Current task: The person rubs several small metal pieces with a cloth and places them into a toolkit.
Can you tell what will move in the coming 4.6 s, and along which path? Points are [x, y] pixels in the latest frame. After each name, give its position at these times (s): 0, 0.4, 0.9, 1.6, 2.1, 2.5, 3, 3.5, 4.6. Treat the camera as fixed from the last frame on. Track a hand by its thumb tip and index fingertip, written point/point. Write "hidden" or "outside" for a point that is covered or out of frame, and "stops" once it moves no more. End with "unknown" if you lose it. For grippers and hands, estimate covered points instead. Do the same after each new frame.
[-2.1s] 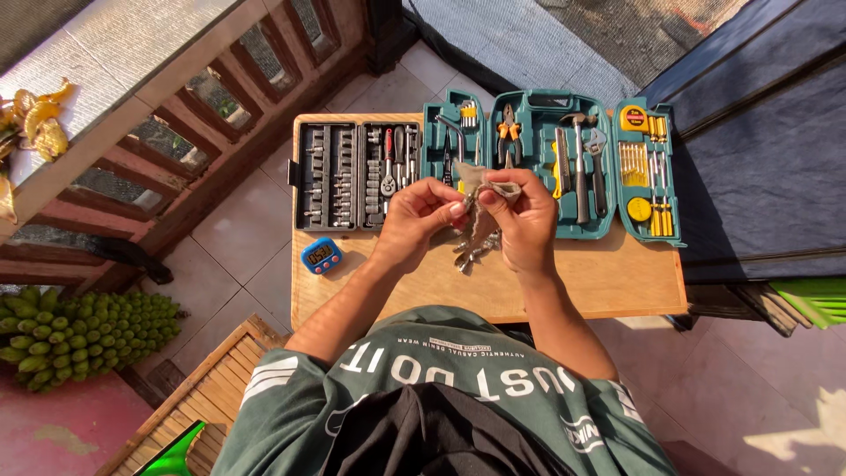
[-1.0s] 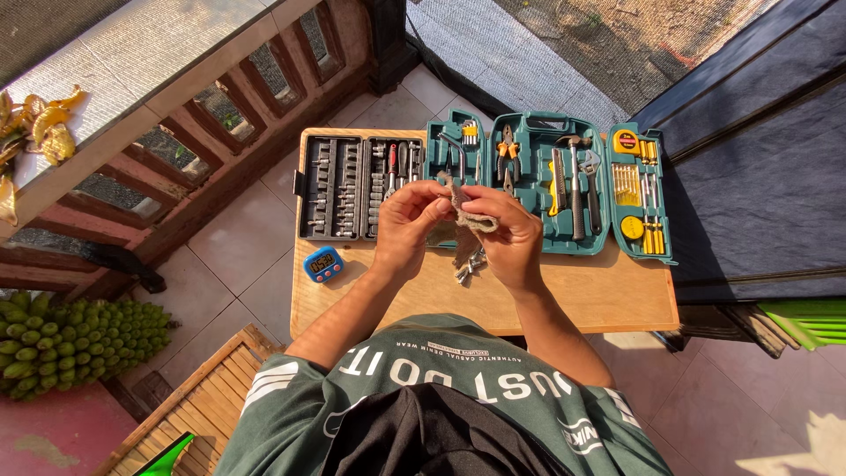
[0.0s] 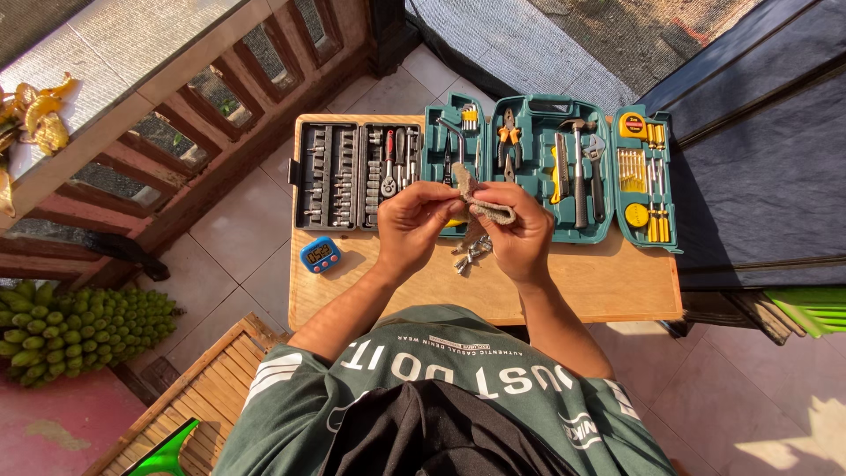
left hand: [455, 207]/[455, 195] [458, 207]/[456, 194] [457, 203]/[456, 183] [464, 210]/[460, 184] [457, 209]/[445, 169] [470, 223]/[459, 179] [466, 218]/[462, 182] [465, 218]/[459, 173] [461, 206]/[456, 198]
right hand: [472, 208]/[478, 196] [487, 210]/[495, 195] [479, 214]/[485, 201] [481, 214]/[490, 208] [484, 207]/[496, 193] [475, 211]/[485, 201] [475, 209]/[484, 200] [475, 204]/[485, 193] [493, 183]/[501, 177]

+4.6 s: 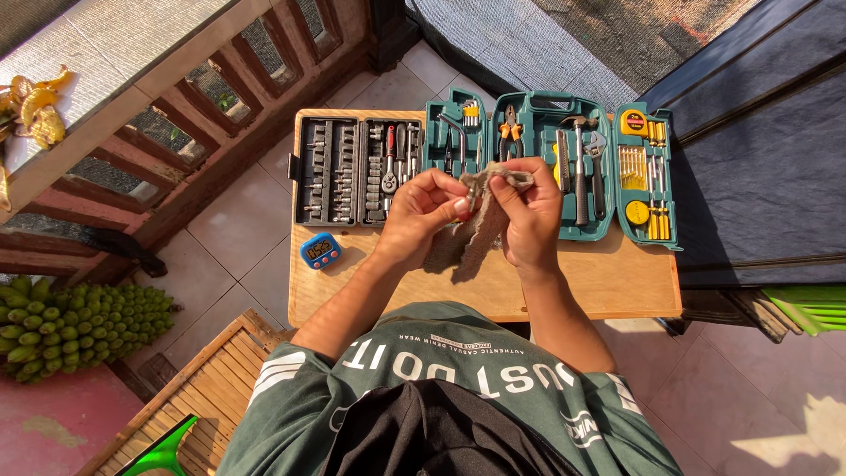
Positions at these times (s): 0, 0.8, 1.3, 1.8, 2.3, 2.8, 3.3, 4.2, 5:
grey-brown cloth: [480, 216] [491, 206] [482, 207] [483, 202] [474, 208] [466, 201] [472, 206] [480, 208] [480, 204]
small metal socket bit: [471, 200] [471, 199] [468, 196] [467, 195] [460, 190] [452, 195] [451, 192] [469, 198] [468, 202]
left hand: [464, 202]/[459, 194] [458, 204]/[458, 192] [457, 198]/[456, 183] [457, 203]/[458, 192] [452, 198]/[448, 175] [443, 199]/[438, 184] [447, 201]/[439, 179] [459, 212]/[455, 189] [458, 209]/[457, 193]
right hand: [497, 180]/[505, 173] [481, 207]/[491, 194] [483, 206]/[493, 195] [474, 206]/[482, 195] [471, 204]/[485, 195] [469, 204]/[480, 194] [462, 207]/[472, 200] [475, 201]/[486, 193] [468, 203]/[478, 196]

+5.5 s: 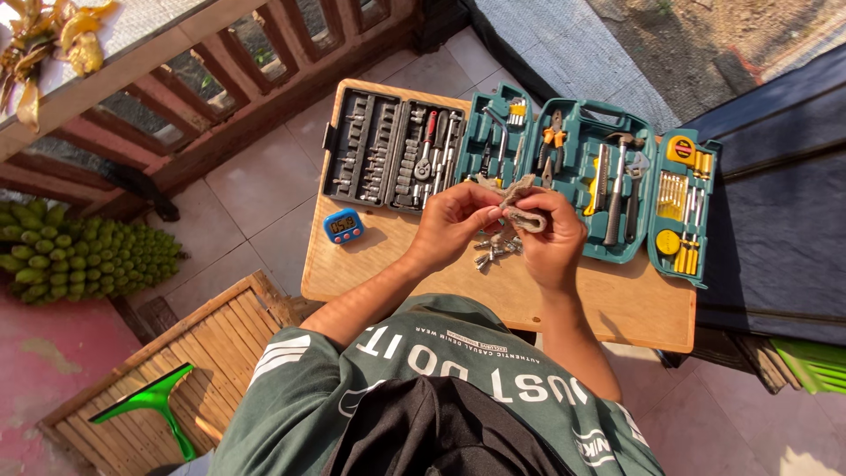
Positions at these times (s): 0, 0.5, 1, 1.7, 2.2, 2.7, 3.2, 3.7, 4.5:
grey-brown cloth: [521, 210] [511, 214] [518, 205] [521, 205] [553, 194] [547, 198] [543, 198] [555, 198] [605, 212]
small metal socket bit: [504, 208] [496, 213] [493, 210] [487, 198] hidden hidden hidden hidden hidden
left hand: [496, 209]/[499, 203] [489, 218]/[491, 217] [479, 215]/[487, 218] [478, 201]/[484, 201] [375, 140]/[373, 141] [381, 140]/[387, 135] [388, 148]/[393, 147] [392, 150]/[392, 148] [484, 246]/[486, 240]
right hand: [508, 212]/[522, 204] [502, 210]/[514, 204] [522, 207]/[538, 201] [519, 209]/[529, 198] [558, 197]/[576, 191] [549, 200]/[565, 194] [544, 201]/[558, 194] [557, 203]/[574, 196] [611, 217]/[630, 213]

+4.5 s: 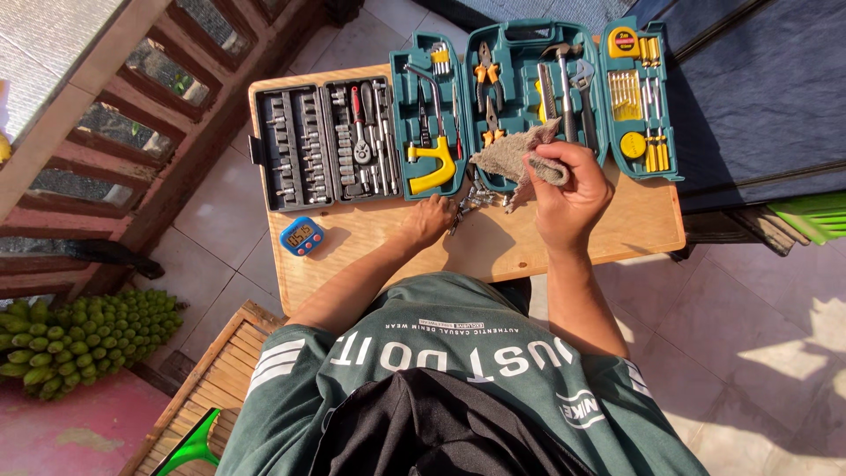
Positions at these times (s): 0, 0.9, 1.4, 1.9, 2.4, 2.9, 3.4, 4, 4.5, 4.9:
grey-brown cloth: [518, 157] [472, 178] [469, 184] [463, 177] [462, 169] [465, 168] [454, 179] [463, 177] [460, 180] [466, 176]
small metal socket bit: hidden [456, 179] [455, 184] [445, 177] [438, 168] [440, 166] [431, 164] [440, 168] stops
left hand: [445, 217]/[445, 210] [448, 186]/[447, 179] [448, 190]/[448, 179] [435, 186]/[439, 176] [428, 176]/[429, 172] [427, 176]/[436, 177] [423, 174]/[412, 141] [431, 177]/[420, 160] [433, 177]/[439, 163] [424, 173]/[425, 164]
right hand: [526, 160]/[543, 151] [457, 173]/[464, 160] [454, 182]/[464, 169] [446, 177]/[451, 163] [446, 171]/[449, 155] [450, 171]/[457, 154] [462, 163]/[464, 149] [446, 174]/[451, 162] [447, 178]/[445, 162] [457, 169]/[459, 154]

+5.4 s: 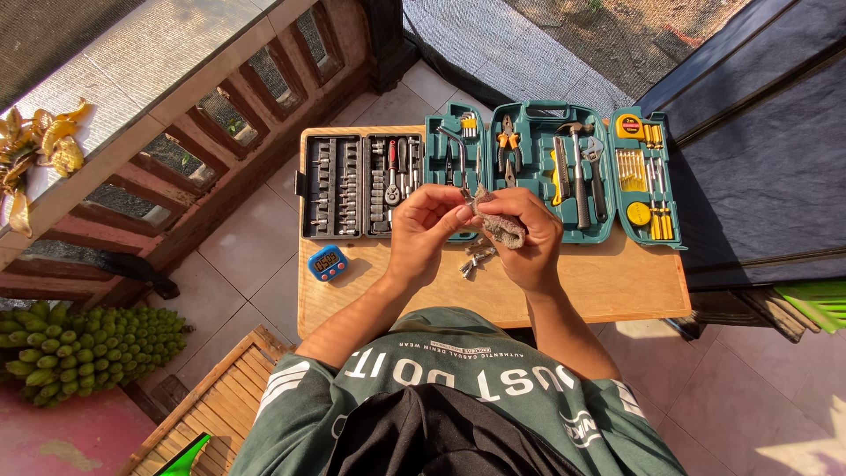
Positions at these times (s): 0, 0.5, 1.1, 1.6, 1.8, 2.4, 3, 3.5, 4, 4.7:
grey-brown cloth: [497, 226] [496, 217] [490, 229] [494, 223] [495, 220] [503, 214] [495, 218] [495, 210] stops
right hand: [477, 220]/[481, 208] [491, 211]/[494, 192] [479, 225]/[470, 208] [484, 216]/[483, 199] [482, 217]/[483, 200] [491, 210]/[497, 198] [481, 215]/[492, 201] [494, 205]/[503, 195] [493, 211]/[502, 199] [487, 209]/[499, 197]

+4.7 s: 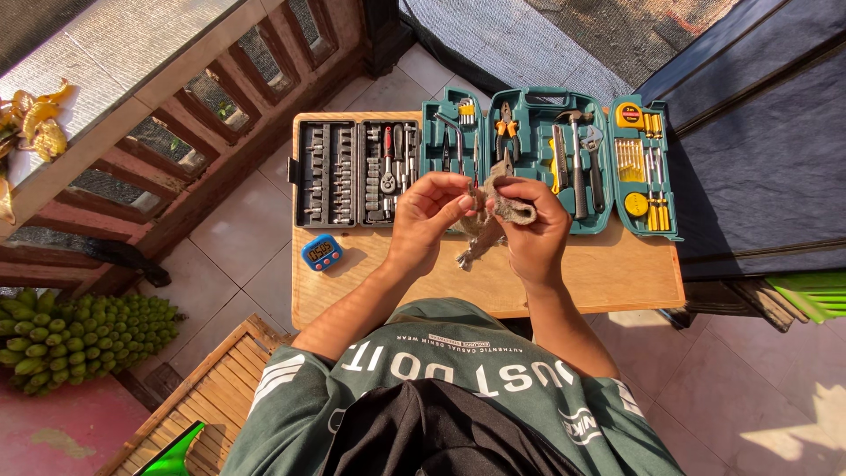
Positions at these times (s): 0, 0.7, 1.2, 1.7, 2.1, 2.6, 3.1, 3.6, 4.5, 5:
grey-brown cloth: [502, 202] [495, 195] [471, 201] [449, 211] [435, 211] [426, 220] [455, 212] [488, 201] [490, 200] [499, 196]
small metal socket bit: [473, 194] [475, 191] [460, 194] [440, 195] [425, 196] [406, 208] [371, 187] hidden hidden hidden
left hand: [466, 202]/[465, 185] [472, 201]/[469, 176] [455, 201]/[454, 190] [444, 207]/[441, 201] [423, 202]/[426, 185] [407, 215]/[404, 204] [369, 197]/[368, 180] [340, 157]/[338, 147] [344, 157]/[350, 150] [352, 161]/[355, 160]
right hand: [489, 202]/[501, 190] [482, 196]/[492, 183] [472, 198]/[468, 185] [441, 206]/[444, 193] [437, 213]/[425, 197] [420, 221]/[414, 206] [453, 208]/[446, 195] [485, 199]/[489, 187] [490, 199]/[489, 184] [493, 195]/[500, 183]

